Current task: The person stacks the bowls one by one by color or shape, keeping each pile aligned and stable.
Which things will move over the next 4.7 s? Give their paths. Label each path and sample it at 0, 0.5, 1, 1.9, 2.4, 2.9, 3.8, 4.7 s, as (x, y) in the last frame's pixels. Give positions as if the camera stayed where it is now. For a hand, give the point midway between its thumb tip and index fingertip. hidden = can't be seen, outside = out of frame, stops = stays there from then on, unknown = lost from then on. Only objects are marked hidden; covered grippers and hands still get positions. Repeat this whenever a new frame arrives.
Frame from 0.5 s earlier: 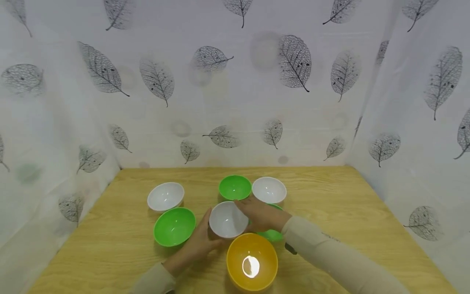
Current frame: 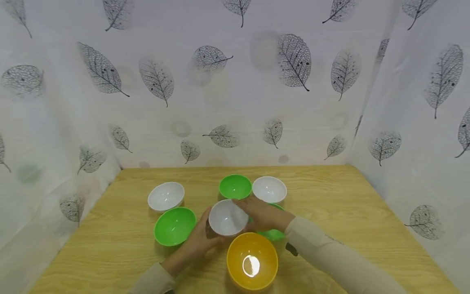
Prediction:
white plastic bowl: (228, 218) (226, 209) (232, 205) (247, 218) (252, 233) (253, 244) (253, 257) (252, 260)
left hand: (218, 222) (215, 212) (219, 207) (230, 214) (235, 227) (238, 240) (238, 255) (238, 258)
right hand: (236, 215) (236, 206) (245, 203) (262, 217) (267, 232) (270, 242) (269, 258) (268, 260)

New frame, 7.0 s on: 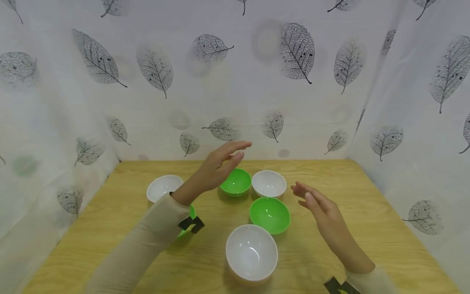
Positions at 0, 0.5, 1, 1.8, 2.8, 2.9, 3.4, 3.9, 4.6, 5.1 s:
white plastic bowl: (269, 184) (269, 184) (269, 184) (270, 183) (279, 173) (279, 173) (280, 170) (279, 173) (271, 191) (266, 214)
left hand: (246, 151) (261, 147) (261, 157) (269, 162) (267, 157) (267, 158) (265, 160) (261, 164) (255, 187) (251, 209)
right hand: (302, 189) (302, 176) (299, 182) (289, 184) (290, 177) (290, 177) (292, 174) (290, 179) (286, 193) (280, 215)

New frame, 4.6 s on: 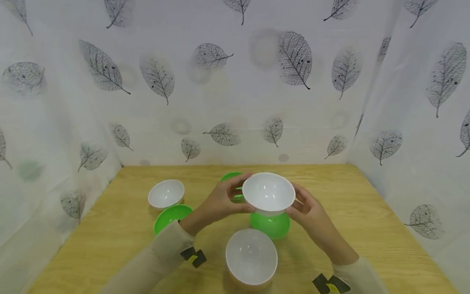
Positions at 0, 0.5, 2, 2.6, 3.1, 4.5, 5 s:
white plastic bowl: (269, 193) (264, 216) (252, 252) (252, 252) (249, 252) (221, 260) (221, 260)
left hand: (254, 190) (250, 212) (244, 249) (244, 247) (244, 247) (238, 236) (159, 191)
right hand: (285, 196) (279, 218) (265, 254) (265, 253) (264, 253) (273, 232) (262, 197)

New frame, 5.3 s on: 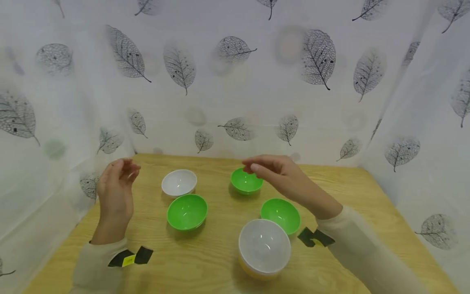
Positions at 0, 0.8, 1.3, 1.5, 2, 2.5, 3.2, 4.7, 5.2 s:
white plastic bowl: (179, 183) (179, 183) (179, 183) (179, 183) (179, 183) (179, 183) (182, 170) (211, 167) (227, 177)
left hand: (127, 160) (137, 169) (151, 176) (153, 177) (156, 179) (159, 180) (166, 168) (192, 169) (210, 180)
right hand: (247, 166) (212, 152) (205, 161) (203, 163) (202, 165) (199, 166) (198, 161) (225, 169) (240, 178)

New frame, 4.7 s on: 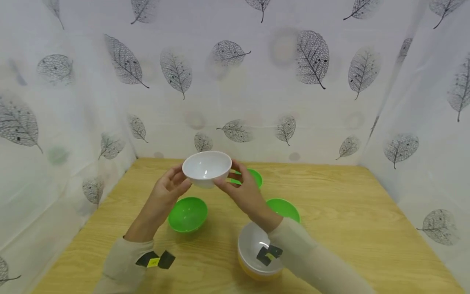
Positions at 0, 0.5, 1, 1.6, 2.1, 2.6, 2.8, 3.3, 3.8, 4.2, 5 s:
white plastic bowl: (207, 168) (222, 178) (242, 190) (263, 216) (266, 234) (266, 241) stops
left hand: (188, 171) (207, 182) (225, 189) (248, 214) (254, 230) (253, 237) (253, 239) (253, 238) (253, 238) (252, 237) (245, 224)
right hand: (221, 170) (236, 179) (257, 187) (278, 215) (280, 234) (277, 242) (276, 244) (276, 243) (276, 243) (276, 242) (284, 216)

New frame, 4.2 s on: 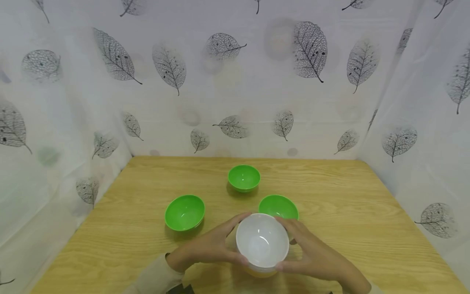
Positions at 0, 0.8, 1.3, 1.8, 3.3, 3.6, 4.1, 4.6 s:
green plastic bowl: (185, 213) (185, 213) (185, 213) (185, 213) (185, 212) (188, 206) (191, 193) (187, 189)
left hand: (250, 236) (243, 223) (200, 192) (168, 175) (170, 196) (170, 192) (165, 179) (166, 189)
right hand: (274, 241) (282, 214) (254, 213) (199, 218) (204, 213) (205, 210) (208, 198) (204, 198)

